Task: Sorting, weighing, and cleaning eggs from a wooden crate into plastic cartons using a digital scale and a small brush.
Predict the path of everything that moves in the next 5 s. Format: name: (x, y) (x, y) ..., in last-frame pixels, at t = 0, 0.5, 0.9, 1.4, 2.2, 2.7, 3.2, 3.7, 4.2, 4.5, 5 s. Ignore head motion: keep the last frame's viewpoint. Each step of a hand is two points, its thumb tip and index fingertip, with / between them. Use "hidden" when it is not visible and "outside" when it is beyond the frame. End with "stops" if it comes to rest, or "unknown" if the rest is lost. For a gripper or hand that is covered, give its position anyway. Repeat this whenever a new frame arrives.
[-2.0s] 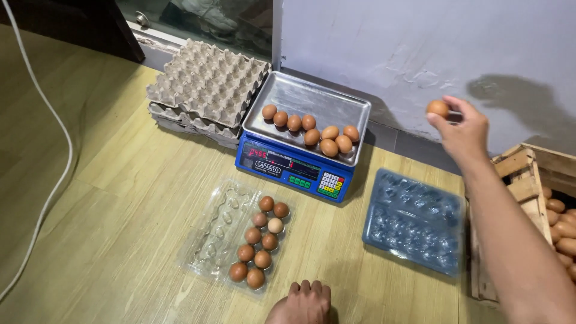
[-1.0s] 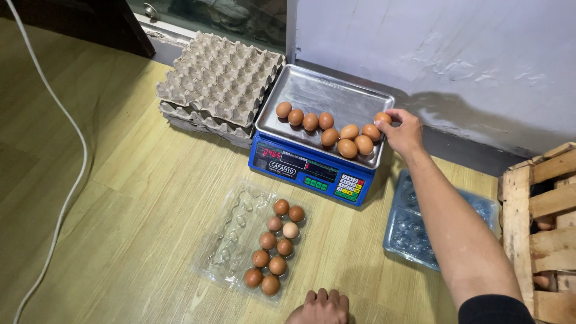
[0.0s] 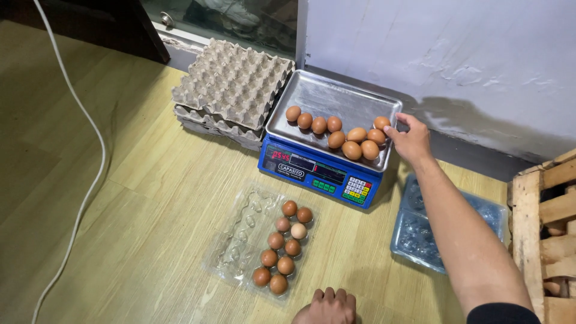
left hand: (346, 307)/(342, 305) (353, 323)/(348, 305) outside/(369, 320) (359, 319)/(368, 312) (360, 323)/(370, 317) outside/(372, 318) outside/(365, 321) outside outside outside (388, 276)/(381, 263)
right hand: (387, 126)/(397, 113) (475, 294)/(473, 277) outside outside outside outside outside outside outside outside outside/(427, 322)

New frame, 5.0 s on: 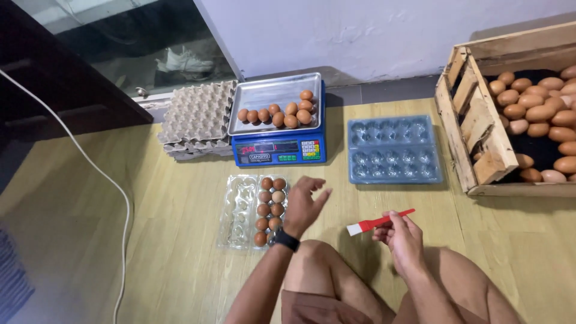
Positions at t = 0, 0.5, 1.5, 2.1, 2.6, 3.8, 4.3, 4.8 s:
brown egg: (304, 117) (302, 117) (317, 169) (349, 228) stops
small red brush with white bristles: (380, 221) (363, 215) (377, 214) (388, 233) (394, 229) (389, 226) (383, 232) (382, 233)
left hand: (330, 189)/(326, 183) (302, 123)/(297, 113) (314, 167)/(311, 161) (346, 220)/(350, 212) (344, 222)/(348, 218) (345, 219)/(350, 216) (343, 221)/(349, 218) (346, 224)/(349, 217)
right hand: (390, 214)/(382, 215) (374, 208)/(364, 211) (390, 206)/(383, 210) (385, 227)/(397, 223) (394, 228)/(408, 222) (387, 228)/(403, 220) (380, 231)/(394, 224) (379, 233)/(392, 225)

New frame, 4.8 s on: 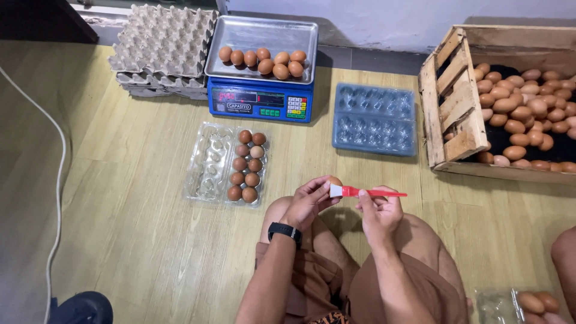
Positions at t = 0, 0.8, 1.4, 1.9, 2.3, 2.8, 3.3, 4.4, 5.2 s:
small red brush with white bristles: (366, 193) (382, 191) (374, 193) (369, 193) (381, 191) (382, 192) (377, 190) (366, 191) (382, 189)
right hand: (361, 192)/(375, 186) (376, 190)/(390, 184) (369, 193)/(383, 187) (365, 193)/(379, 187) (374, 190)/(387, 185) (376, 189)/(390, 185) (373, 190)/(384, 185) (362, 193)/(370, 187) (377, 189)/(386, 183)

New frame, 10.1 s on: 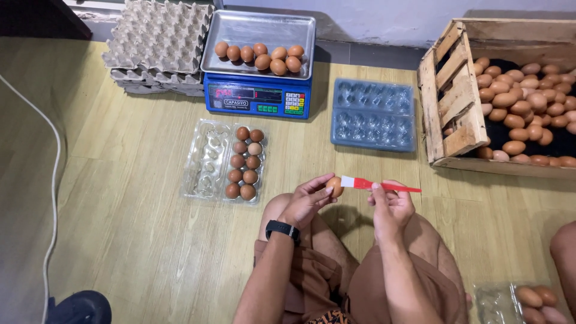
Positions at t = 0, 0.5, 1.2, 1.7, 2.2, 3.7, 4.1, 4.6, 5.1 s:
brown egg: (335, 187) (334, 186) (333, 184) (329, 183) (330, 183) (400, 138) stops
brown egg: (292, 64) (292, 64) (292, 64) (292, 64) (292, 64) (292, 64) (292, 64) (290, 64) (318, 150)
small red brush with white bristles: (380, 185) (381, 187) (367, 187) (365, 188) (364, 189) (424, 187) (421, 181) (399, 178) (390, 175)
left hand: (332, 189)/(332, 174) (329, 184)/(331, 171) (331, 186)/(331, 174) (328, 184)/(326, 173) (324, 184)/(326, 172) (405, 147)/(401, 133) (345, 95)/(331, 79) (289, 66)/(285, 57) (317, 148)/(318, 143)
right hand: (373, 186)/(382, 180) (375, 186)/(384, 181) (364, 187)/(373, 182) (361, 188)/(369, 184) (361, 189)/(367, 185) (426, 187)/(429, 187) (421, 179)/(420, 183) (398, 176)/(400, 177) (389, 173)/(393, 174)

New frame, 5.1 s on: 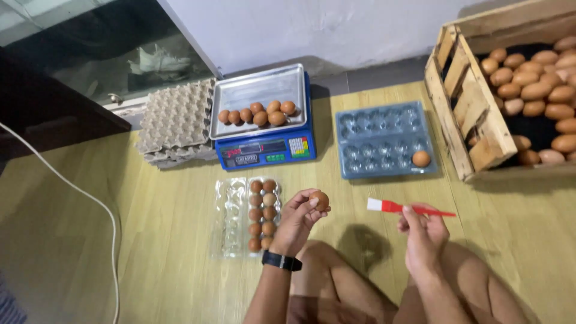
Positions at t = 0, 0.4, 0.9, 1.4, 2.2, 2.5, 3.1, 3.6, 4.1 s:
brown egg: (319, 201) (337, 232) (337, 228) (339, 227) stops
small red brush with white bristles: (409, 210) (374, 232) (379, 230) (374, 234) (381, 231) (391, 227) (384, 228) (378, 230) (388, 228)
left hand: (317, 199)/(318, 192) (332, 227)/(339, 222) (333, 228)/(337, 218) (333, 226)/(338, 218) (335, 231)/(337, 218) (332, 230)/(336, 218) (335, 231)/(337, 218) stops
right hand: (406, 208)/(412, 207) (370, 234)/(377, 226) (374, 230)/(380, 225) (369, 234)/(376, 229) (376, 232)/(382, 226) (385, 229)/(393, 223) (378, 230)/(385, 223) (374, 232)/(380, 225) (382, 230)/(390, 222)

